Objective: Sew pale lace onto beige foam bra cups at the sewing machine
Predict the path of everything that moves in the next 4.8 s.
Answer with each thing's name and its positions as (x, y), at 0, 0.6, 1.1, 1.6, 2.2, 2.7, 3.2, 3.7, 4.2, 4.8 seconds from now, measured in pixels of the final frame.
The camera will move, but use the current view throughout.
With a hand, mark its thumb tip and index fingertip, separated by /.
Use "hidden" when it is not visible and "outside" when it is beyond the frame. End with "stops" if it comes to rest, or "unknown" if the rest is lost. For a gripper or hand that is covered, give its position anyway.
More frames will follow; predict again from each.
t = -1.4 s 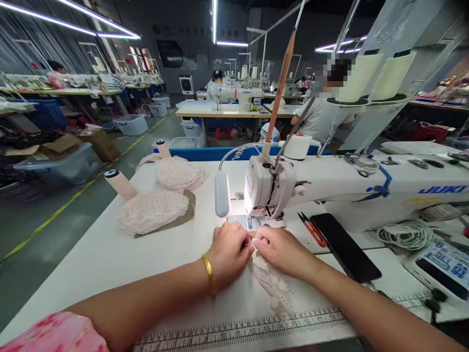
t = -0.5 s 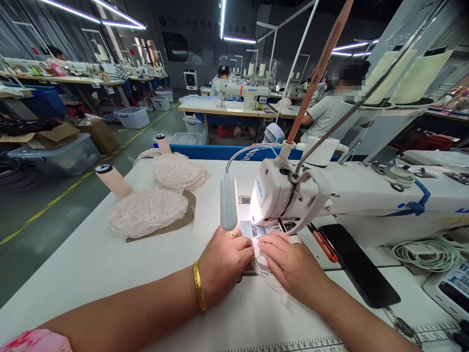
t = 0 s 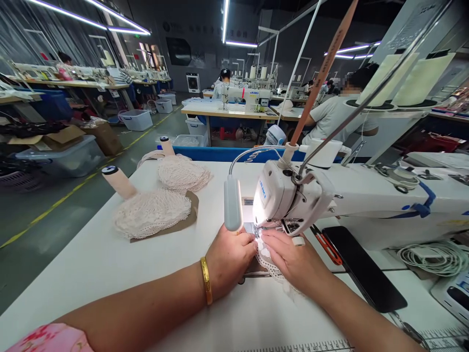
pale lace cup piece: (268, 260) (270, 255) (269, 253) (268, 237) (266, 242) (267, 238) (265, 238) (264, 240) (250, 234) (253, 235)
left hand: (255, 245)/(252, 254) (254, 245)/(255, 250) (254, 247)/(262, 244) (254, 247)/(260, 244) (255, 256)/(258, 262) (253, 248)/(257, 253) (253, 247)/(257, 251) (251, 237)/(251, 242) (246, 232)/(244, 229) (255, 256)/(257, 262)
right hand: (274, 244)/(262, 238) (275, 242)/(262, 235) (270, 246)/(266, 249) (273, 239)/(270, 248) (271, 265)/(262, 265) (270, 256)/(262, 256) (270, 254)/(261, 253) (268, 251)/(259, 241) (271, 253)/(261, 241) (276, 251)/(265, 253)

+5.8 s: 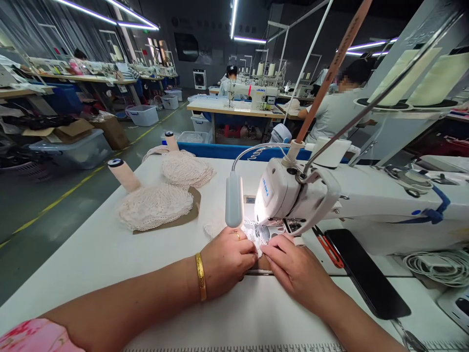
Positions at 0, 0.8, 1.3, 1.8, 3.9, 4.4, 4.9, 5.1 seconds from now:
pale lace cup piece: hidden hidden hidden hidden (161, 209) (165, 213) (260, 309) (272, 338)
left hand: (247, 260)/(256, 264) (252, 237)/(251, 241) (251, 225)/(247, 228) unknown
right hand: (273, 254)/(262, 256) (269, 247)/(261, 232) (267, 251)/(261, 238) (269, 252)/(259, 240) unknown

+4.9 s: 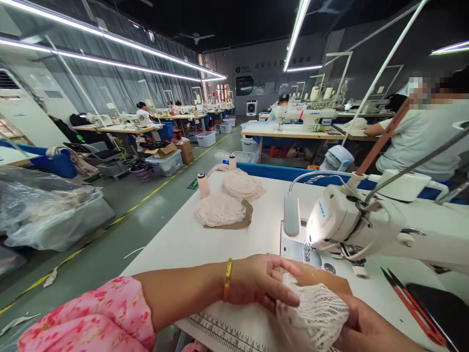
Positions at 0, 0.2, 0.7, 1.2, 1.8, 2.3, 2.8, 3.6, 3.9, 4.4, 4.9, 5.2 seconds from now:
pale lace cup piece: (311, 315) (324, 348) (320, 305) (317, 305) (318, 305) (306, 309) (302, 304) (307, 296) (310, 291) (309, 288) (312, 265) (312, 259)
left hand: (299, 311)/(297, 280) outside/(315, 298) (318, 295)/(297, 284) (310, 277)/(306, 288) (326, 286)/(315, 291) (309, 270)/(306, 267) (309, 267)/(294, 268) (305, 267)/(308, 271) (308, 268)/(310, 268) (305, 268)/(309, 264) (296, 268)/(301, 279) (299, 265)/(303, 266)
right hand: (325, 325)/(300, 312) (328, 315)/(335, 320) (329, 288)/(338, 297) (317, 286)/(319, 279) (325, 281)/(329, 295) (309, 264)/(310, 275) (313, 265)/(312, 275) (325, 271)/(310, 271) (329, 267)/(312, 265) (327, 264)/(311, 258) (325, 284)/(321, 293) (330, 262)/(323, 265)

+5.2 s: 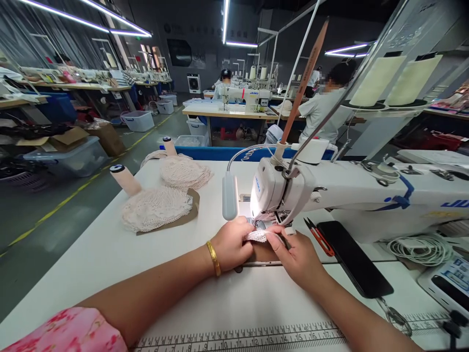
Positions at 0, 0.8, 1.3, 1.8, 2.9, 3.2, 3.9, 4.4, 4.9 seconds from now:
pale lace cup piece: (257, 235) (257, 241) (256, 237) (259, 235) (255, 230) (254, 229) (251, 224) (249, 241) (257, 259)
left hand: (247, 244)/(250, 244) (255, 257)/(253, 264) (255, 253)/(257, 262) (252, 240)/(255, 246) (249, 245)/(249, 253) (248, 248)/(255, 252) (248, 233)/(252, 240) (253, 241)/(237, 243) (251, 246)/(255, 250)
right hand: (270, 233)/(266, 237) (263, 255)/(268, 266) (264, 251)/(267, 261) (262, 246)/(262, 242) (273, 248)/(257, 249) (276, 247)/(259, 247) (275, 241)/(259, 232) (270, 246)/(253, 237) (274, 249)/(260, 254)

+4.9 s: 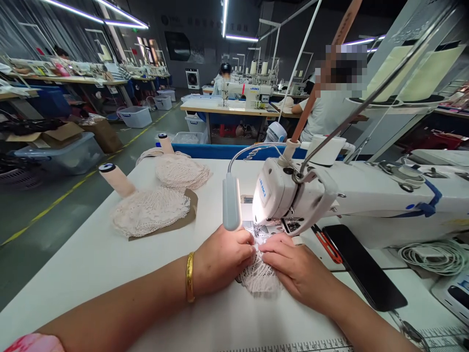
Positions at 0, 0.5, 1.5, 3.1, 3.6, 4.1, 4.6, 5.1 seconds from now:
pale lace cup piece: (259, 268) (264, 262) (259, 239) (231, 234) (223, 245) (248, 310) (248, 275) (243, 267)
left hand: (254, 254)/(257, 258) (258, 258)/(253, 264) (255, 263)/(257, 272) (232, 227)/(231, 235) (232, 231)/(223, 235) outside/(244, 309) (260, 290)/(250, 258) (256, 263)/(247, 254)
right hand: (278, 256)/(263, 262) (282, 252)/(265, 257) (277, 259)/(261, 263) (264, 256)/(246, 251) (259, 257)/(245, 252) (266, 301)/(263, 271) (260, 271)/(260, 262) (260, 259)/(259, 247)

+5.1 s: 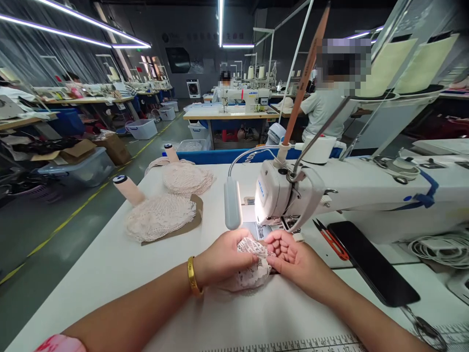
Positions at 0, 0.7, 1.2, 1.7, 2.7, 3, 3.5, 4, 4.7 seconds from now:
pale lace cup piece: (249, 266) (253, 265) (256, 264) (255, 265) (258, 264) (257, 265) (260, 266) (262, 254) (261, 250)
left hand: (262, 262)/(252, 254) (264, 251)/(263, 258) (263, 251)/(263, 258) (265, 251)/(267, 255) (265, 258)/(278, 250) (266, 252)/(266, 259) (256, 244)/(252, 249) (263, 253)/(258, 263) (263, 247)/(260, 256)
right hand: (265, 258)/(264, 247) (266, 251)/(267, 253) (268, 250)/(271, 257) (268, 249)/(273, 259) (275, 253)/(273, 260) (272, 250)/(272, 261) (268, 244)/(275, 255) (269, 245)/(266, 253) (279, 242)/(266, 242)

